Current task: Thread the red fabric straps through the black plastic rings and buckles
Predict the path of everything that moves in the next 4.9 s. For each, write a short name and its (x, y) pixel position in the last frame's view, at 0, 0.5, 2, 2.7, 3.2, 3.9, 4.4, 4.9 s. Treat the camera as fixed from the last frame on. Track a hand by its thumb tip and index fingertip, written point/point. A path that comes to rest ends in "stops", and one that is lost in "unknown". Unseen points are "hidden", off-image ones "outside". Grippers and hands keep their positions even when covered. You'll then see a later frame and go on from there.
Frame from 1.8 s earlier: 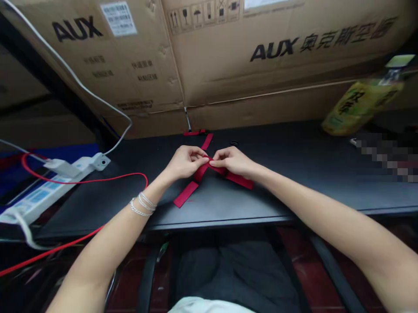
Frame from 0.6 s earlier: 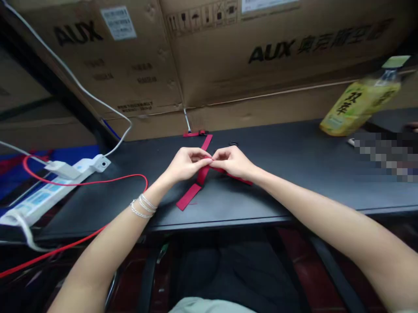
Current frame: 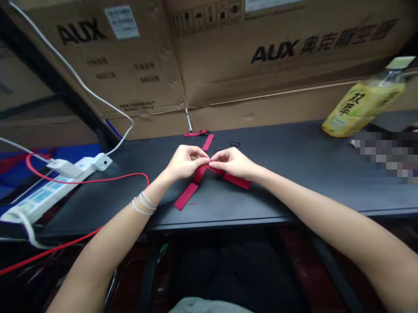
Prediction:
red fabric strap with black buckle and ring: (195, 183) (194, 178) (192, 178) (193, 179) (193, 181) (195, 186) (195, 168) (197, 165)
red fabric strap with black slider buckle: (229, 177) (228, 176) (223, 174) (218, 180) (204, 179) (201, 178) (200, 179) (209, 168)
left hand: (212, 161)/(209, 161) (209, 157)/(207, 159) (206, 154)/(205, 155) (210, 157)/(208, 157) (212, 158)/(210, 159) (213, 158)/(208, 157) (212, 160)/(209, 158) (210, 158)/(211, 145)
right hand: (209, 166)/(211, 168) (209, 165)/(210, 168) (216, 162)/(207, 159) (211, 165)/(211, 162) (211, 165)/(212, 163) (209, 163)/(212, 160) (208, 164)/(214, 160) (213, 154)/(221, 151)

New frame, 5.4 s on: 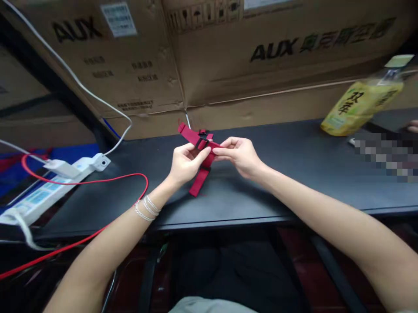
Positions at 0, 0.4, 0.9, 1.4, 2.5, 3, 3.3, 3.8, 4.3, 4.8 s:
red fabric strap with black buckle and ring: (203, 171) (200, 171) (197, 171) (196, 174) (198, 175) (194, 176) (195, 176) (196, 172) (209, 153) (208, 153)
red fabric strap with black slider buckle: (199, 142) (201, 142) (202, 145) (202, 146) (202, 147) (202, 148) (203, 148) (207, 148) (212, 145) (213, 144)
left hand: (214, 149)/(212, 146) (211, 149)/(210, 143) (212, 149)/(210, 147) (213, 152)/(211, 152) (214, 155)/(211, 150) (214, 154)/(210, 152) (214, 155)/(211, 152) (214, 156)/(208, 153) (211, 153)/(209, 155) (213, 152)/(210, 149)
right hand: (213, 151)/(222, 149) (211, 152)/(221, 150) (209, 155)/(218, 152) (209, 153)/(215, 154) (206, 155)/(213, 155) (206, 156)/(209, 155) (208, 157)/(209, 158) (208, 157)/(214, 156) (212, 151)/(217, 150) (213, 149)/(218, 149)

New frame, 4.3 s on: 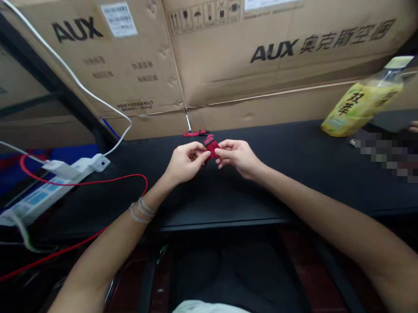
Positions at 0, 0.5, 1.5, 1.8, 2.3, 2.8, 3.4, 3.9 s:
red fabric strap with black buckle and ring: (210, 154) (209, 154) (211, 157) (210, 158) (206, 154) (204, 146) (205, 145) (207, 144)
left hand: (212, 154)/(209, 155) (214, 153)/(210, 149) (213, 154)/(207, 150) (216, 154)/(206, 150) (211, 152)/(193, 147) (209, 149)/(189, 147) (211, 151)/(192, 148) (213, 153)/(198, 148)

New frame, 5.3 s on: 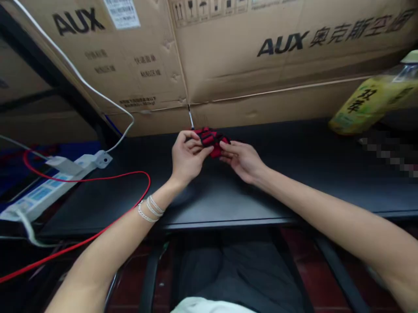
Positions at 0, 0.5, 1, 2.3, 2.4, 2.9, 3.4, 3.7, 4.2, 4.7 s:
red fabric strap with black slider buckle: (221, 143) (224, 142) (225, 141) (222, 146) (221, 146) (225, 139) (231, 140) (227, 138) (227, 140) (234, 137)
left hand: (216, 148)/(197, 140) (217, 148)/(199, 139) (221, 147)/(218, 150) (219, 148)/(215, 153) (219, 148)/(215, 153) (217, 145)/(212, 148) (217, 145)/(213, 146) (217, 145)/(213, 145) (217, 146)/(212, 147) (219, 148)/(213, 149)
right hand: (219, 144)/(223, 147) (215, 152)/(222, 147) (216, 150)/(222, 148) (214, 158)/(217, 151) (214, 158)/(216, 152) (219, 146)/(222, 147) (217, 147)/(221, 147) (223, 140)/(225, 145) (214, 156)/(217, 145) (215, 151)/(220, 146)

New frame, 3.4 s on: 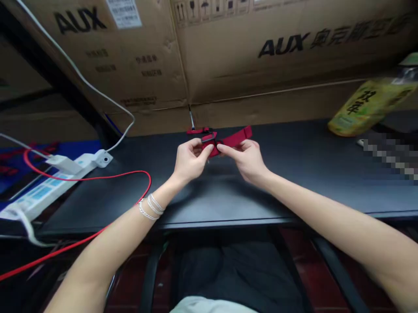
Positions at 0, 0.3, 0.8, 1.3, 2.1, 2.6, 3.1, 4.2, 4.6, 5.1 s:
red fabric strap with black buckle and ring: (208, 140) (209, 141) (208, 140) (211, 141) (210, 139) (210, 141) (209, 140) (214, 145) (217, 139) (218, 137)
red fabric strap with black slider buckle: (232, 140) (228, 138) (228, 140) (235, 137) (234, 137) (232, 138) (229, 139) (238, 132) (238, 131) (231, 135)
left hand: (218, 145)/(214, 146) (218, 145)/(214, 145) (218, 146)/(213, 147) (220, 148)/(214, 149) (218, 145)/(215, 143) (220, 146)/(218, 151) (218, 147)/(217, 140) (215, 142)/(215, 149) (220, 150)/(212, 146) (222, 155)/(214, 147)
right hand: (218, 147)/(222, 147) (224, 140)/(226, 144) (215, 155)/(218, 145) (216, 151)/(221, 146) (216, 150)/(222, 148) (216, 152)/(221, 150) (217, 152)/(218, 147) (220, 149)/(219, 141) (222, 144)/(226, 143) (222, 146)/(221, 144)

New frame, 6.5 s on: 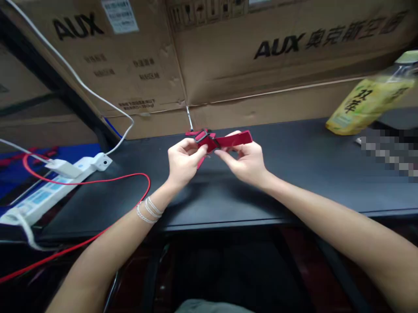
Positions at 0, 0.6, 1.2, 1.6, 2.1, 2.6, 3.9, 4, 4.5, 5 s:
red fabric strap with black buckle and ring: (203, 139) (202, 140) (209, 142) (209, 143) (206, 143) (203, 154) (208, 158) (207, 158) (202, 155) (201, 164)
red fabric strap with black slider buckle: (230, 140) (226, 151) (220, 145) (220, 143) (222, 140) (227, 151) (238, 156) (238, 155) (227, 153) (223, 161)
left hand: (211, 146)/(204, 146) (210, 148)/(205, 146) (216, 152)/(212, 146) (216, 152)/(213, 144) (208, 151)/(208, 144) (207, 148)/(207, 144) (211, 162)/(213, 156) (210, 160)/(211, 158) (210, 154)/(208, 159) (201, 160)/(195, 152)
right hand: (215, 153)/(219, 152) (215, 154)/(214, 151) (223, 135)/(227, 126) (220, 139)/(219, 131) (225, 138)/(226, 127) (231, 137)/(230, 128) (229, 156)/(220, 150) (228, 155)/(221, 152) (213, 152)/(222, 163) (215, 170)/(216, 160)

